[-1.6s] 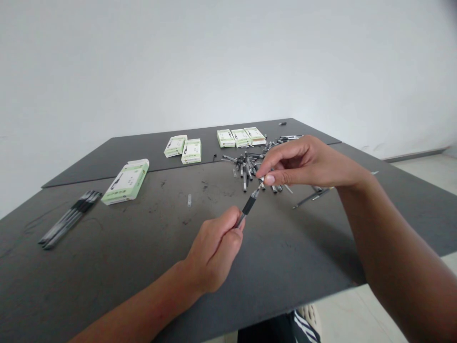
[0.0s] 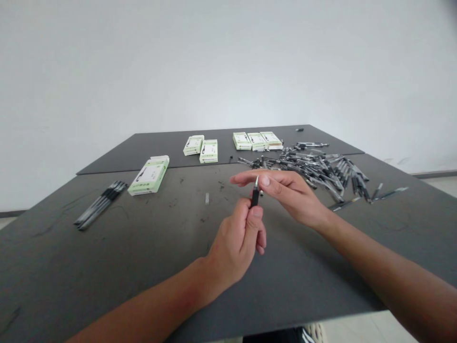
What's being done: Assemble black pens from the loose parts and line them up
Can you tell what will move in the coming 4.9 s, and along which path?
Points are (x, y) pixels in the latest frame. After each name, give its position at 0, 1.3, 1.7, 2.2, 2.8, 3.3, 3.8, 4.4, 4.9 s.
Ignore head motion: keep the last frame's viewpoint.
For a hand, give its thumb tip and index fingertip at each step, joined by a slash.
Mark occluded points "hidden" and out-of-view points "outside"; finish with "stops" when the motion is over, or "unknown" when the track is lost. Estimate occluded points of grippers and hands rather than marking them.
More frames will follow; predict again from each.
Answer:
clear pen with black grip: (255, 200) (249, 197) (248, 194) (246, 194) (249, 195) (247, 193) (249, 194) (254, 197) (255, 197)
silver cone pen tip: (257, 182) (251, 176) (249, 178) (250, 174) (251, 178) (247, 176) (249, 178) (256, 181) (258, 181)
left hand: (259, 207)/(261, 223) (254, 202)/(255, 218) (251, 200)/(253, 219) (250, 198)/(252, 217) (251, 202)/(253, 219) (253, 201)/(253, 218) (254, 201)/(254, 219) (259, 204)/(256, 222) (260, 205)/(257, 222)
right hand: (259, 181)/(237, 183) (250, 184)/(241, 180) (255, 176)/(237, 181) (249, 179)/(238, 177) (282, 143)/(260, 151) (284, 157)/(284, 157) (279, 178)/(277, 174) (279, 185)/(277, 181) (284, 186)/(277, 182)

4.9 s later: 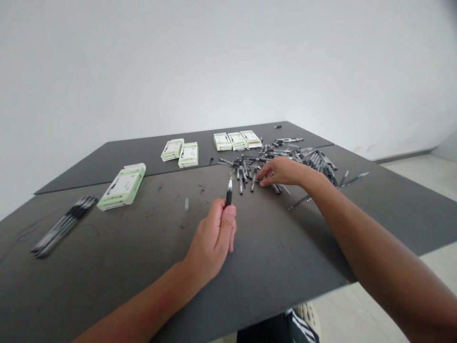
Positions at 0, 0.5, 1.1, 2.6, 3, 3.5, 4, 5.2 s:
clear pen with black grip: (228, 199) (233, 202) (228, 198) (230, 197) (228, 195) (183, 175) (76, 240) (69, 227)
clear pen cap with black clip: (258, 179) (254, 167) (247, 172) (236, 184) (232, 185) (185, 155) (97, 225) (90, 213)
left hand: (233, 206)/(232, 223) (235, 209)/(234, 223) (222, 205)/(231, 211) (228, 204)/(234, 206) (226, 204)/(230, 208) (194, 186)/(201, 186) (84, 237)/(76, 232) (82, 227)/(67, 221)
right hand: (262, 184)/(257, 180) (254, 170)/(252, 172) (245, 184)/(236, 177) (237, 180)/(226, 181) (231, 180)/(220, 180) unknown

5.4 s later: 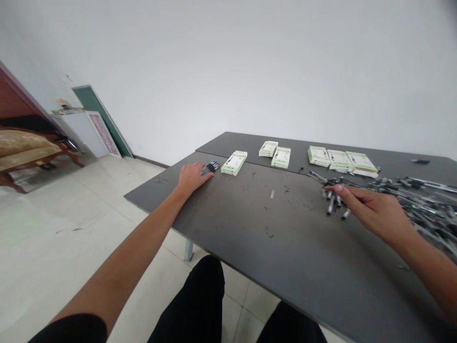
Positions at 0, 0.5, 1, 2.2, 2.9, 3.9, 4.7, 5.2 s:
clear pen barrel with black grip: hidden hidden (350, 209) (345, 207) (354, 209) (301, 190) (304, 197) (312, 206)
left hand: (212, 173)/(205, 169) (210, 173)/(206, 168) (209, 160)/(204, 154) (289, 192)/(291, 188) (289, 193)/(291, 191) (301, 194)/(296, 201) (302, 201)/(294, 206) (309, 211)/(306, 212)
right hand: (339, 192)/(331, 190) (340, 192)/(333, 189) (363, 181)/(358, 183) (341, 206)/(347, 209) (354, 210)/(355, 205) (374, 198)/(379, 201) (393, 220)/(400, 228) (383, 170)/(380, 181)

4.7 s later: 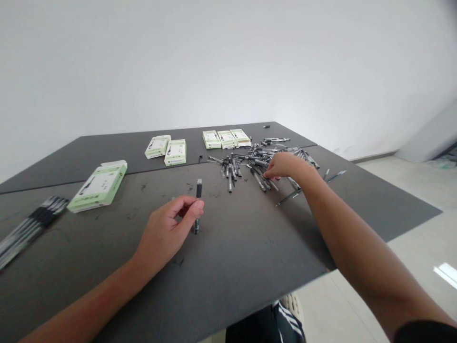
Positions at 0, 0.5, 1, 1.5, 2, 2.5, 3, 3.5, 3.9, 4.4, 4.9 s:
clear pen barrel with black grip: (199, 200) (206, 209) (213, 218) (212, 217) (211, 215) stops
thin black ink refill: hidden (250, 148) (234, 157) (234, 158) (218, 196) (214, 200) (212, 200) (212, 202) (214, 203) (216, 202) (212, 199)
left hand: (201, 204)/(199, 210) (209, 213)/(210, 212) (216, 224)/(218, 221) (215, 224)/(217, 222) (214, 221)/(215, 221) (213, 220)/(214, 219) (211, 220)/(212, 219) (210, 221)/(213, 220) (210, 222)/(213, 221) (211, 224)/(214, 222) (209, 221)/(211, 220)
right hand: (267, 177)/(272, 180) (246, 144)/(249, 154) (218, 162)/(233, 165) (218, 168)/(234, 168) (233, 152)/(228, 150) (262, 154)/(265, 157) (268, 170)/(265, 169) (253, 164)/(252, 162) (249, 165)/(246, 164) (249, 167)/(248, 167) (245, 158)/(244, 160)

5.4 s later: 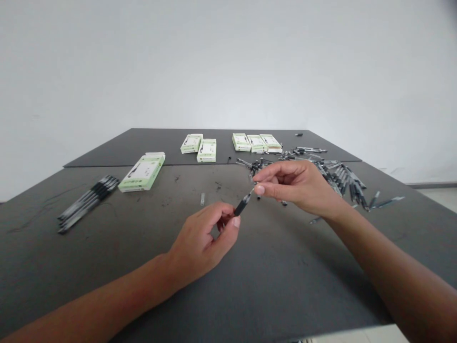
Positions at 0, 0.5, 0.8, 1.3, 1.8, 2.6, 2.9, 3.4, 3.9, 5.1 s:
silver cone pen tip: (255, 187) (259, 193) (258, 197) (257, 201) (251, 197) (239, 191) stops
left hand: (234, 219)/(235, 228) (234, 222)/(236, 227) (235, 223)/(235, 229) (238, 223)/(238, 226) (240, 223)/(240, 231) (239, 219)/(244, 226) stops
right hand: (255, 195)/(253, 182) (262, 197)/(253, 191) (262, 200)/(256, 195) (261, 208)/(266, 191) (242, 202)/(239, 199) (245, 188)/(220, 185) (234, 201)/(224, 198) (238, 195)/(220, 199) (240, 192)/(220, 194) (235, 197)/(229, 197)

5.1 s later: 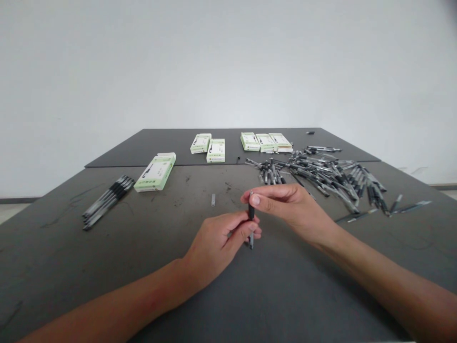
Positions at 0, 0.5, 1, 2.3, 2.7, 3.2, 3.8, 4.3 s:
clear pen barrel with black grip: (251, 217) (251, 218) (252, 220) (247, 218) (245, 218) (242, 220) stops
silver cone pen tip: (251, 196) (252, 197) hidden (247, 199) (245, 199) (242, 200) stops
left hand: (253, 223)/(257, 231) (254, 223)/(256, 232) (254, 224)/(258, 235) (248, 224)/(251, 225) (250, 224)/(249, 225) (248, 225)/(245, 227) stops
right hand: (250, 201)/(243, 200) (252, 198)/(234, 199) (250, 206)/(239, 204) (297, 170)/(296, 169) (308, 175)/(305, 173) (304, 178)/(302, 175) (300, 171)/(293, 170) (294, 172)/(290, 168)

